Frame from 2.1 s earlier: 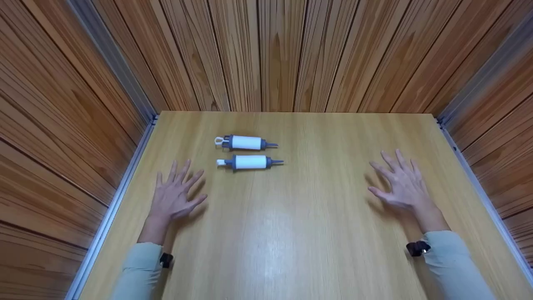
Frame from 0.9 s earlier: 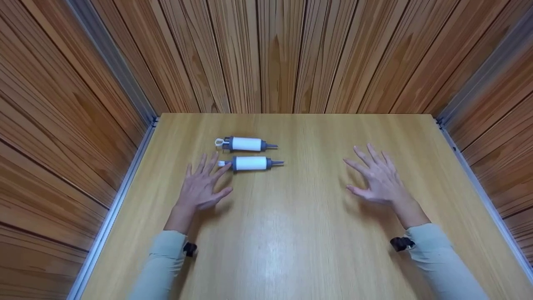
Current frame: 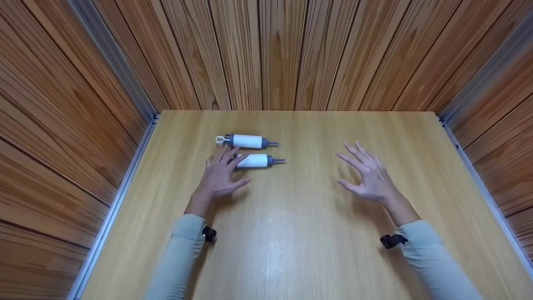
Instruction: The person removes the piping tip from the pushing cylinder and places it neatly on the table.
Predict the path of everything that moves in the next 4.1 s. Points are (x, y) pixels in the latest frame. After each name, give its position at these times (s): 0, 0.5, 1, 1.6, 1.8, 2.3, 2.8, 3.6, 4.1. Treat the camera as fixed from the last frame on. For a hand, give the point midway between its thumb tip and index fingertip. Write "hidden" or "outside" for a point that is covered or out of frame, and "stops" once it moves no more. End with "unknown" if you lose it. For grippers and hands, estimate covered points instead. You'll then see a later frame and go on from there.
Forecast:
white pushing cylinder with plunger: (251, 161) (251, 161) (251, 161) (252, 165) (253, 166) (254, 167) (253, 167) (261, 166) (266, 169)
gray piping tip: (275, 161) (275, 161) (275, 161) (276, 165) (277, 166) (277, 167) (276, 166) (285, 165) (292, 169)
left hand: (252, 167) (255, 170) (256, 171) (256, 171) (256, 171) (255, 168) (255, 168) (261, 167) (266, 169)
right hand: (342, 168) (340, 166) (341, 164) (341, 165) (340, 166) (339, 165) (338, 166) (330, 167) (326, 167)

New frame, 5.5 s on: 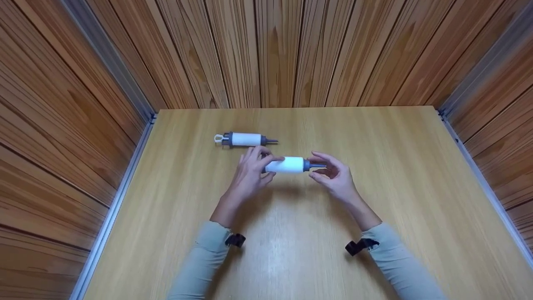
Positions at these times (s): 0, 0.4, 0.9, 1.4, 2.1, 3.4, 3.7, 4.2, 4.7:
white pushing cylinder with plunger: (283, 165) (287, 168) (288, 172) (287, 173) (289, 176) stops
gray piping tip: (312, 166) (316, 168) (317, 172) (315, 172) (317, 175) stops
left hand: (283, 167) (287, 168) (289, 174) (291, 176) (294, 179) stops
right hand: (316, 165) (314, 168) (315, 171) (313, 172) (314, 175) (314, 179) (315, 179) (315, 181) (318, 173)

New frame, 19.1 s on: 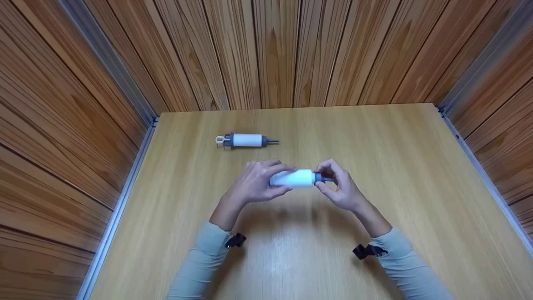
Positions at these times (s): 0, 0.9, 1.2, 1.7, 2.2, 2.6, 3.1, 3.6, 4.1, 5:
white pushing cylinder with plunger: (291, 178) (290, 177) (290, 177) (288, 176) (280, 173) (277, 171) (272, 169) (266, 172) stops
gray piping tip: (322, 178) (323, 177) (323, 178) (326, 175) (332, 173) stops
left hand: (298, 180) (297, 178) (297, 179) (294, 177) (286, 174) (283, 172) (278, 170) (272, 173) stops
right hand: (320, 178) (321, 180) (322, 180) (329, 177) (335, 174) stops

